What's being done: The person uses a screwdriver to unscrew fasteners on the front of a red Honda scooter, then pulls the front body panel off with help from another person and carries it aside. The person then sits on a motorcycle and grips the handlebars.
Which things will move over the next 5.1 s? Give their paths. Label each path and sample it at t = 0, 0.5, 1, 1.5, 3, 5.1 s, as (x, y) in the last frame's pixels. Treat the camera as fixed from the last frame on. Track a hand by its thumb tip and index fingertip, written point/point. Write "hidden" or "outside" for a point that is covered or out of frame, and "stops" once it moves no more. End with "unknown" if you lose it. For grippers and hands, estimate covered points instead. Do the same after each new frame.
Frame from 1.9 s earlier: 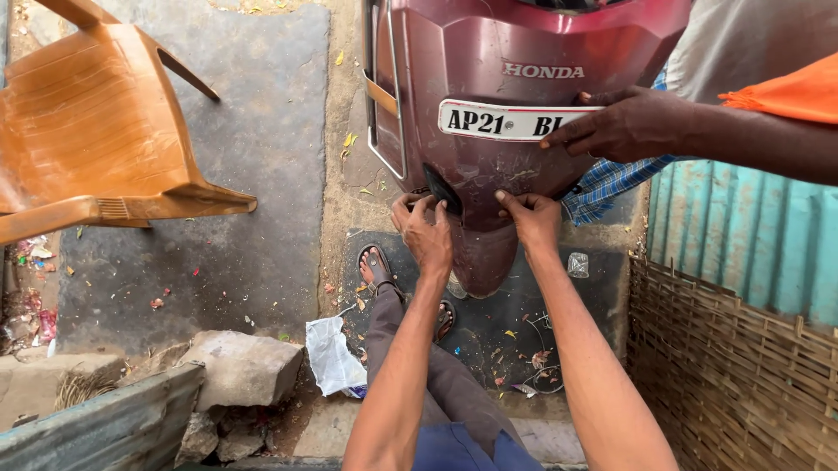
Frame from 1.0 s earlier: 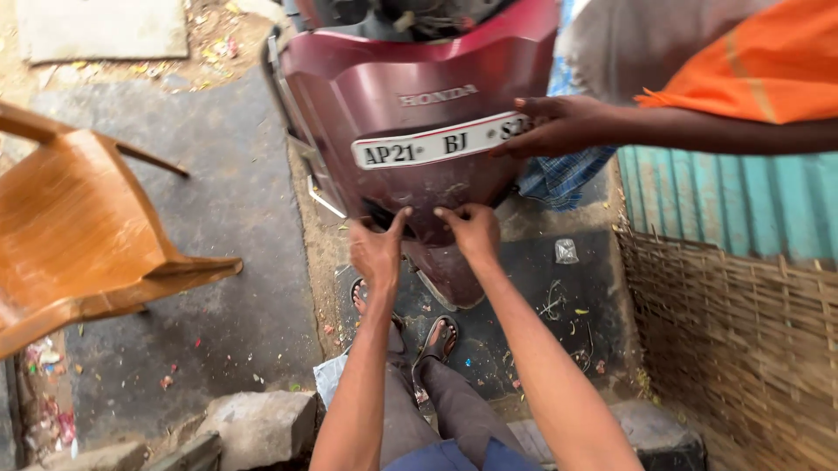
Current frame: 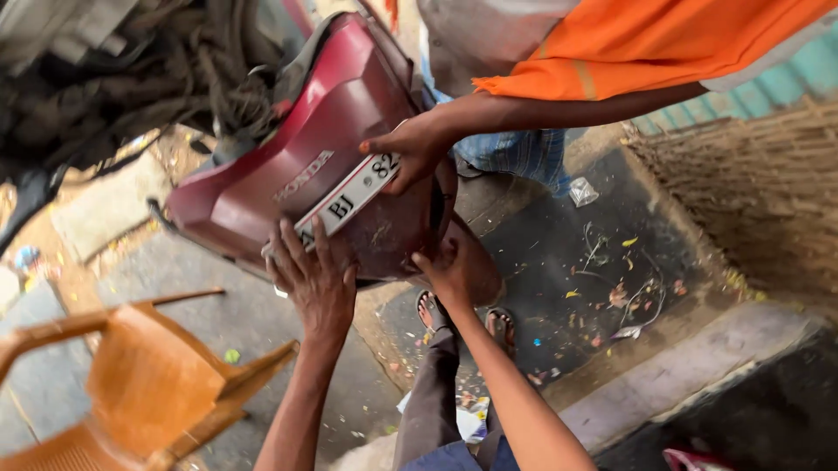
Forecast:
red Honda scooter front panel: (321, 183) (323, 168) (347, 168) (354, 173) (349, 182) (301, 221)
left hand: (359, 268)/(318, 221) (355, 252)/(314, 207) (336, 96)/(304, 38) (384, 70)/(315, 26) (384, 75)/(314, 32) (337, 388)/(398, 359)
right hand: (413, 256)/(440, 240) (418, 254)/(443, 239) (420, 261)/(444, 243) (420, 262)/(444, 237) (414, 264)/(442, 246) outside/(373, 404)

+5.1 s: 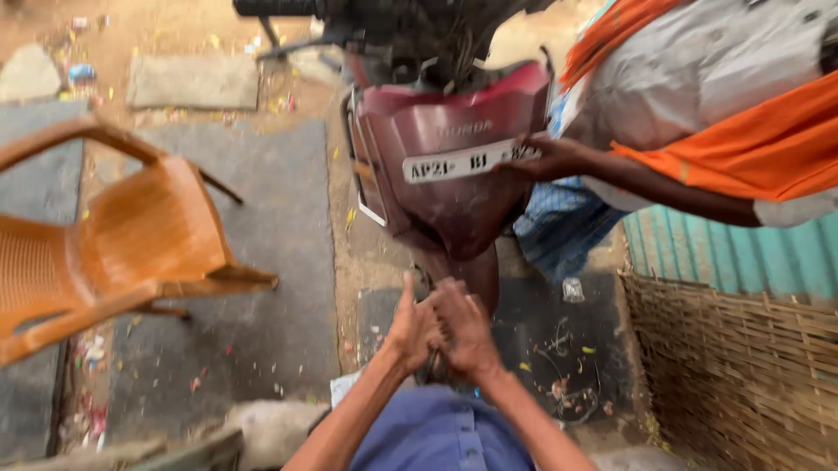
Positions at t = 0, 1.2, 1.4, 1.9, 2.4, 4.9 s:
left hand: (405, 287)/(451, 295) (171, 284)/(173, 282) (130, 233)/(134, 232) (119, 123)/(127, 127) (130, 8)/(138, 18) outside
right hand: (432, 347)/(442, 302) (398, 290)/(404, 289) (373, 302)/(382, 303) (342, 270)/(343, 277) (324, 170)/(328, 173) unknown

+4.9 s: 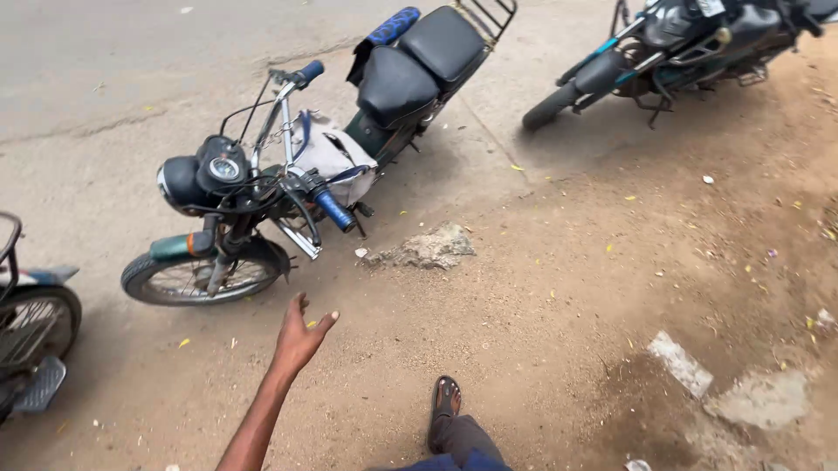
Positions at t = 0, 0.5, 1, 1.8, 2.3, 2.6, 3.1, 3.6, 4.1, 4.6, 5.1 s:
green moped with blue grips: (343, 157) (343, 157) (331, 148) (323, 167) (329, 162) (321, 151) (320, 143) (321, 142) (320, 141) (320, 148) (314, 145)
left hand: (336, 321)/(302, 298) (351, 219)/(289, 220) (347, 213)/(301, 221) (330, 219)/(310, 231) (329, 215)/(313, 224) (322, 173)/(310, 178) (264, 119)/(248, 116) (260, 120)/(238, 115) (261, 117)/(238, 112) (262, 119)/(253, 116) (260, 111)/(238, 104)

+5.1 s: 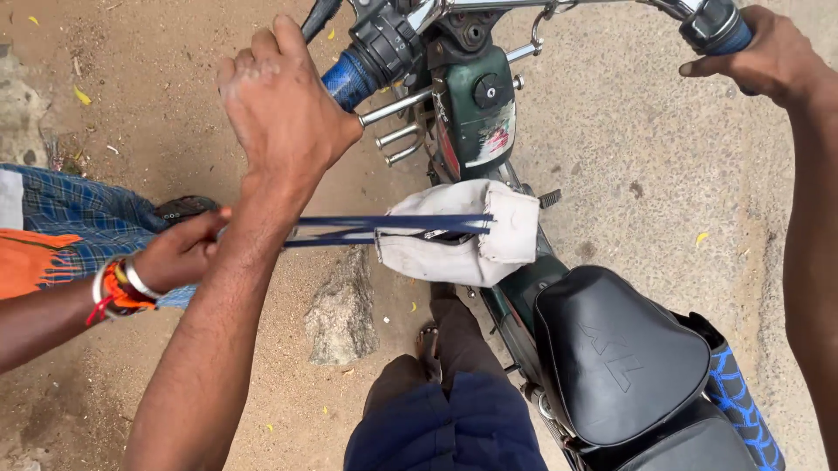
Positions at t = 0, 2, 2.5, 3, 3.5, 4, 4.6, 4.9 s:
green moped with blue grips: (517, 229) (532, 203) (550, 196) (533, 202) (511, 221) (519, 209) (501, 208) (503, 211)
left hand: (327, 92)/(285, 26) (335, 94)/(294, 35) (327, 95)/(293, 42) (331, 89)/(292, 27) (316, 52)/(295, 2) (310, 70)/(290, 24) (323, 75)/(287, 12) (322, 80)/(289, 18)
right hand: (697, 67)/(733, 17) (687, 92)/(715, 38) unknown

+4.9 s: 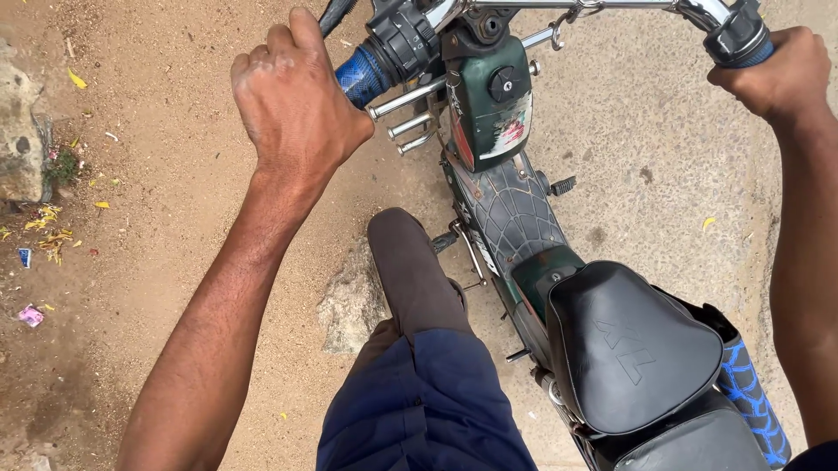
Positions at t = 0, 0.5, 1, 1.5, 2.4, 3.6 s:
right hand: (726, 83)/(747, 76) (726, 77)/(733, 63) (729, 70)/(737, 56) (724, 78)/(734, 61) (738, 68)/(750, 56) (737, 60)/(756, 40)

